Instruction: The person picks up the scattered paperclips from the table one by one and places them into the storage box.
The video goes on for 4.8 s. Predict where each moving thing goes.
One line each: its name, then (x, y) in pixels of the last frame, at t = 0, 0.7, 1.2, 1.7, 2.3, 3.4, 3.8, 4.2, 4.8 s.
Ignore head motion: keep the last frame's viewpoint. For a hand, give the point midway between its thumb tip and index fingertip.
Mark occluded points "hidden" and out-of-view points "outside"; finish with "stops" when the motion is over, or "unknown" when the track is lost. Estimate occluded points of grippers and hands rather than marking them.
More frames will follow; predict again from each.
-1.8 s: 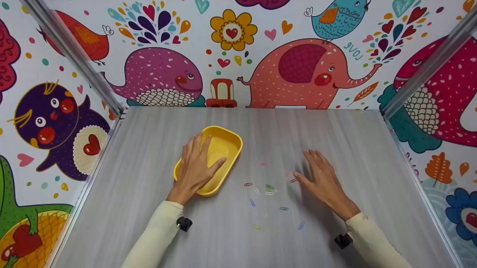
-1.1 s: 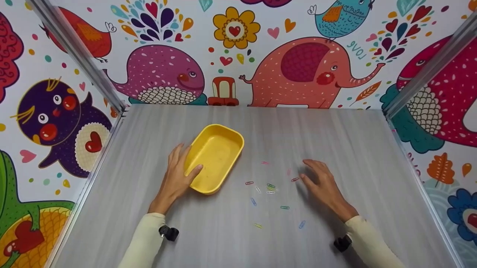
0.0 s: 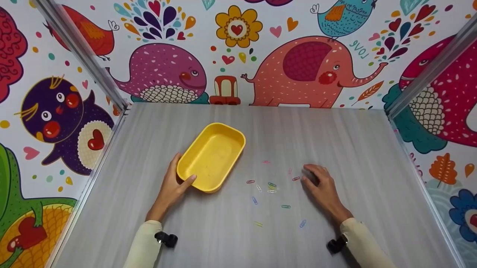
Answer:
red paperclip: (296, 179) (296, 179) (296, 179) (296, 178) (296, 178) (292, 178) (288, 175) (282, 172) (270, 168)
right hand: (303, 176) (299, 180) (298, 181) (298, 180) (297, 182) (294, 184) (290, 181) (284, 177) (273, 173)

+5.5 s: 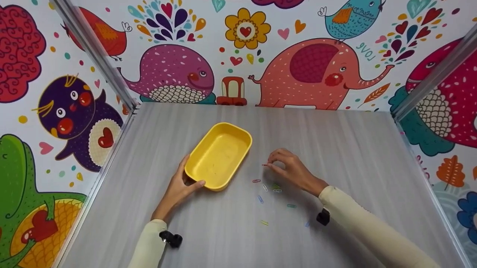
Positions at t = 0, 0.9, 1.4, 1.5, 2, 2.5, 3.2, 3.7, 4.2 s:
red paperclip: (265, 165) (250, 158) (241, 153) (240, 154) (233, 156) (226, 163) (221, 171) hidden hidden
right hand: (266, 170) (250, 162) (243, 157) (242, 157) (234, 160) (226, 166) (221, 173) (217, 174) (225, 169)

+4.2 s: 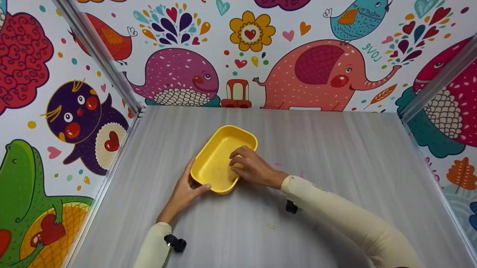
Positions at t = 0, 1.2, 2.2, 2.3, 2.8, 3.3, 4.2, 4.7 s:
right hand: (231, 172) (271, 172) (293, 175) (295, 175) (304, 175) (302, 175) (307, 177) (304, 175)

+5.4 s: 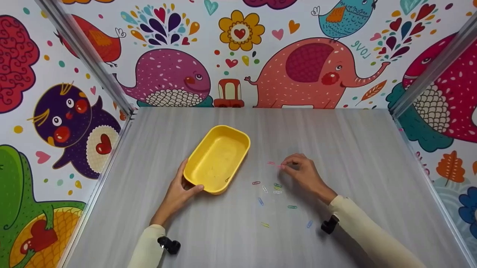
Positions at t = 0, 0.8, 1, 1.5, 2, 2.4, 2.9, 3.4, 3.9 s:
pink paperclip: (280, 166) (270, 170) (265, 170) (257, 168) (246, 163) (234, 161) (228, 161) (226, 164) (223, 169)
right hand: (281, 171) (270, 173) (265, 174) (257, 172) (246, 167) (235, 164) (229, 164) (226, 167) (222, 171)

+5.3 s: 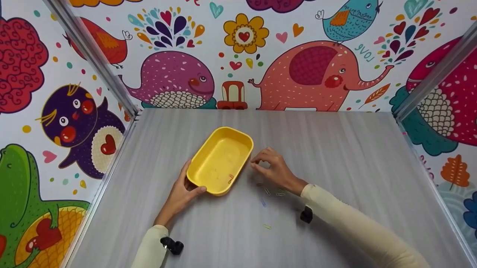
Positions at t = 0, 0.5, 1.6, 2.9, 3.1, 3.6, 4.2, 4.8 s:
right hand: (250, 168) (262, 168) (278, 171) (275, 169) stops

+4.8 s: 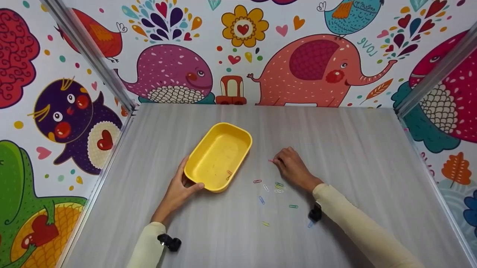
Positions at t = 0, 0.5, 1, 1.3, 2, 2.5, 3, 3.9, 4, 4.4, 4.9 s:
pink paperclip: (271, 161) (271, 161) (271, 160) (267, 160) (256, 160) (245, 160) (242, 161) (236, 161) (235, 161) (231, 162) (231, 162)
right hand: (273, 165) (273, 166) (269, 166) (265, 165) (255, 165) (244, 166) (242, 166) (236, 166) (235, 166) (232, 167) (231, 164)

